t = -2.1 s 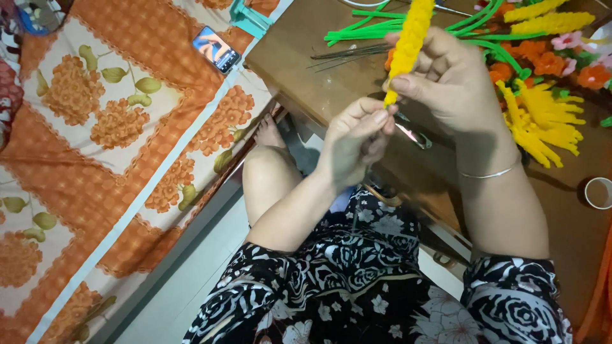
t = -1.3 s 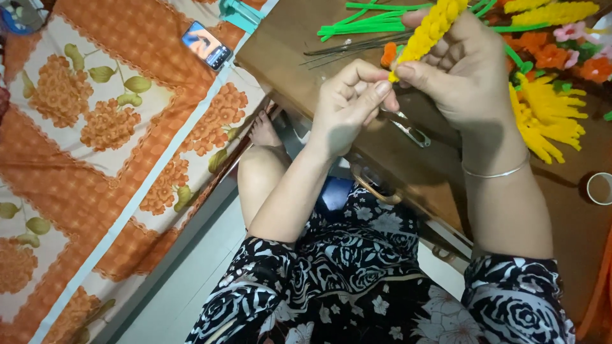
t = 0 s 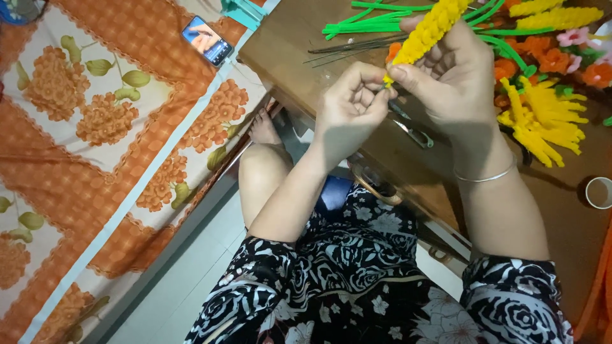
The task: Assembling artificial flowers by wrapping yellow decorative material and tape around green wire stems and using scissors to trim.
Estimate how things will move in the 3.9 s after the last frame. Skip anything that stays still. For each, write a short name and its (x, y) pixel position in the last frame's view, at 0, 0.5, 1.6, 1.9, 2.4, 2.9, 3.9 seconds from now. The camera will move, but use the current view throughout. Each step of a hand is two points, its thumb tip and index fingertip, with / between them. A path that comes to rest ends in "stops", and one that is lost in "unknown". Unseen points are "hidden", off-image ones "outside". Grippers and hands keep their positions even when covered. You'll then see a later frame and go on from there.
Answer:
yellow pipe-cleaner flower spike on wire stem: (424, 38) (425, 35) (431, 39) (445, 41) (433, 43) (429, 41) (416, 38)
left hand: (389, 93)/(389, 82) (389, 89)/(386, 91) (390, 90)/(387, 94) (410, 84)/(410, 90) (399, 93)/(391, 95) (393, 86)/(396, 86) (391, 85)/(392, 90)
right hand: (387, 66)/(404, 28) (388, 69)/(403, 29) (393, 75)/(407, 33) (414, 63)/(432, 23) (398, 76)/(413, 28) (398, 73)/(416, 15) (412, 61)/(408, 26)

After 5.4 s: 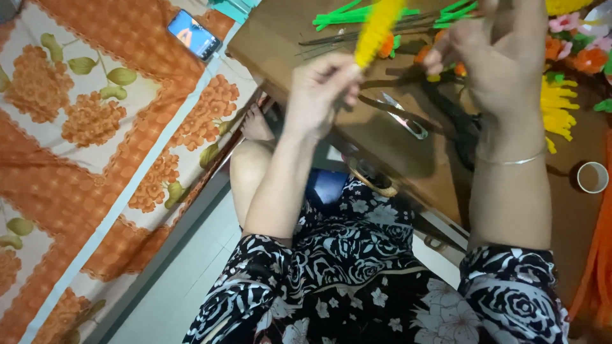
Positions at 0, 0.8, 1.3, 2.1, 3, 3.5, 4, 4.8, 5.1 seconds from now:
yellow pipe-cleaner flower spike on wire stem: (377, 29) (328, 21) (328, 21) (434, 43) (492, 5) (469, 14) (470, 18) (473, 26) (466, 19)
brown floral tape strip: (406, 115) (406, 115) (403, 112) (426, 122) (438, 102) (499, 152) (505, 149) (503, 146) (500, 145)
left hand: (356, 70)/(360, 64) (326, 53)/(330, 44) (328, 51)/(330, 47) (389, 92)/(378, 64) (422, 47)/(424, 36) (401, 54)/(401, 49) (404, 61)/(406, 56) (399, 55)/(399, 60) (398, 56)/(401, 56)
right hand: (450, 24)/outside (405, 65)/(413, 56) (406, 79)/(408, 65) (390, 80)/(382, 72) (430, 45)/(426, 34) (408, 56)/(415, 52) (414, 59)/(419, 61) (407, 56)/(412, 62) (409, 53)/(414, 57)

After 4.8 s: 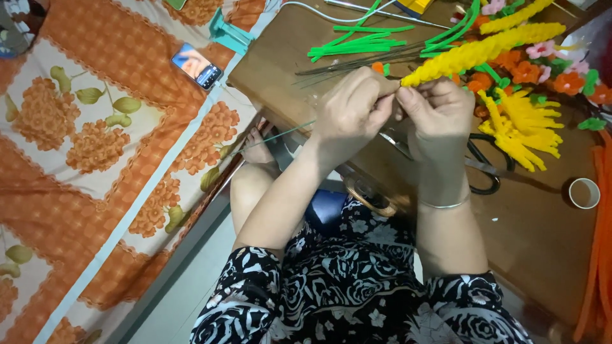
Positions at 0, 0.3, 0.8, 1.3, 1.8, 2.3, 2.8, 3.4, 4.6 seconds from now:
yellow pipe-cleaner flower spike on wire stem: (457, 60) (451, 54) (462, 50) (461, 50) (459, 46) (455, 45) (432, 44) (429, 48) (417, 66)
brown floral tape strip: (492, 170) (491, 170) (493, 171) (495, 171) (498, 173) (498, 174) (497, 173) (495, 173) (500, 182)
left hand: (390, 87)/(391, 92) (390, 88)/(393, 88) (397, 76)/(400, 90) (404, 84)/(404, 79) (407, 87)/(408, 84) (407, 91)/(405, 89) (393, 95)/(386, 94) (383, 97)/(382, 94) (379, 117)/(369, 126)
right hand: (399, 86)/(404, 91) (401, 84)/(405, 87) (416, 83)/(422, 88) (417, 82)/(418, 87) (419, 83)/(420, 89) (418, 82)/(421, 88) (400, 83)/(402, 89) (395, 90)/(394, 95) (384, 104)/(385, 97)

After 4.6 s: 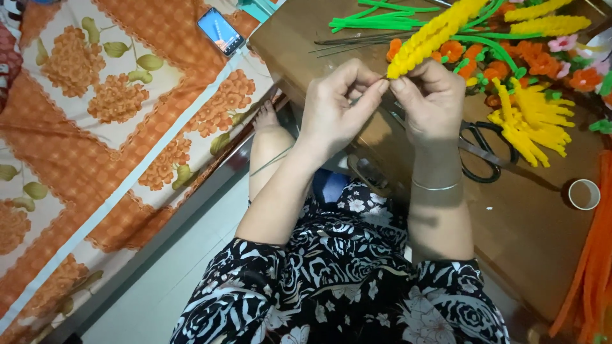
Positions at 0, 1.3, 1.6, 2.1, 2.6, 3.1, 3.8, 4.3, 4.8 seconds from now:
yellow pipe-cleaner flower spike on wire stem: (428, 40) (443, 55) (445, 48) (449, 48) (452, 49) (452, 47) (444, 65) (449, 54) (431, 35)
left hand: (385, 86)/(374, 94) (391, 93)/(378, 96) (392, 80)/(382, 78) (387, 80)/(370, 87) (390, 81)/(369, 91) (391, 85)/(388, 64) (383, 80)/(384, 79) (390, 90)/(384, 87) (393, 83)/(391, 86)
right hand: (392, 78)/(395, 72) (392, 79)/(395, 80) (397, 72)/(397, 65) (401, 70)/(404, 69) (403, 71)/(402, 66) (405, 68)/(406, 68) (402, 75)/(404, 62) (401, 81)/(402, 70) (400, 78)/(397, 68)

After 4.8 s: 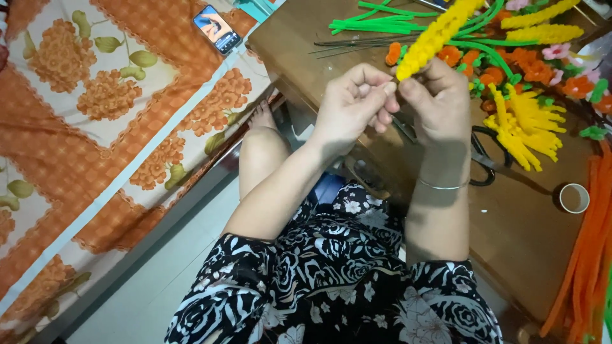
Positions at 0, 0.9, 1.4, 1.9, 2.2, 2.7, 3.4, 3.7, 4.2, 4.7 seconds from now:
yellow pipe-cleaner flower spike on wire stem: (432, 39) (397, 51) (394, 47) (413, 51) (417, 46) (416, 44) (412, 44) (410, 44) (433, 46) (419, 44)
brown floral tape strip: (492, 164) (480, 159) (476, 158) (482, 161) (485, 161) (485, 161) (485, 163) (486, 162) stops
left hand: (393, 86)/(391, 89) (373, 92)/(372, 92) (379, 90)/(372, 95) (382, 98)/(381, 94) (386, 101)/(390, 92) (388, 92)/(388, 88) (389, 95)/(382, 96) (387, 91)/(384, 94) (392, 94)/(392, 91) (390, 94)/(383, 99)
right hand: (401, 80)/(397, 71) (379, 84)/(381, 85) (383, 82)/(385, 83) (386, 82)/(396, 89) (391, 78)/(399, 86) (393, 78)/(398, 83) (395, 82)/(398, 86) (388, 81)/(395, 83) (399, 78)/(401, 79) (392, 80)/(400, 86)

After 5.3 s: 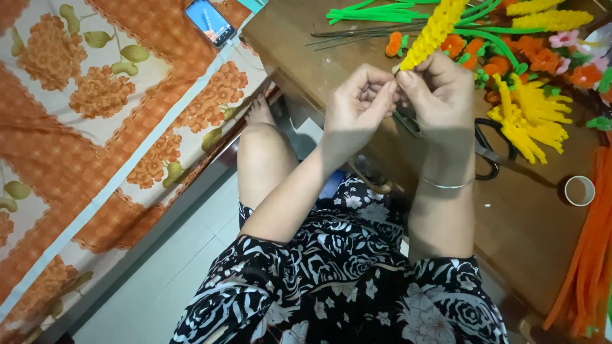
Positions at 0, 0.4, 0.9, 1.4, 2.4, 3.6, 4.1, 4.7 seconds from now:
yellow pipe-cleaner flower spike on wire stem: (432, 34) (427, 34) (418, 32) (427, 28) (434, 29) (423, 27) (374, 10) (341, 9)
brown floral tape strip: (495, 158) (496, 157) (494, 158) (492, 156) (499, 164) (495, 160) (498, 157) (481, 150)
left hand: (395, 86)/(392, 88) (389, 85)/(391, 81) (388, 85)/(387, 87) (391, 86)/(392, 75) (398, 90)/(396, 88) (388, 76)/(388, 59) (374, 54)/(375, 42) (361, 50)/(365, 46)
right hand: (398, 72)/(400, 76) (395, 72)/(396, 80) (391, 75)/(397, 74) (398, 64)/(406, 68) (403, 73)/(403, 76) (396, 67)/(394, 71) (379, 47)/(384, 47) (369, 46)/(370, 47)

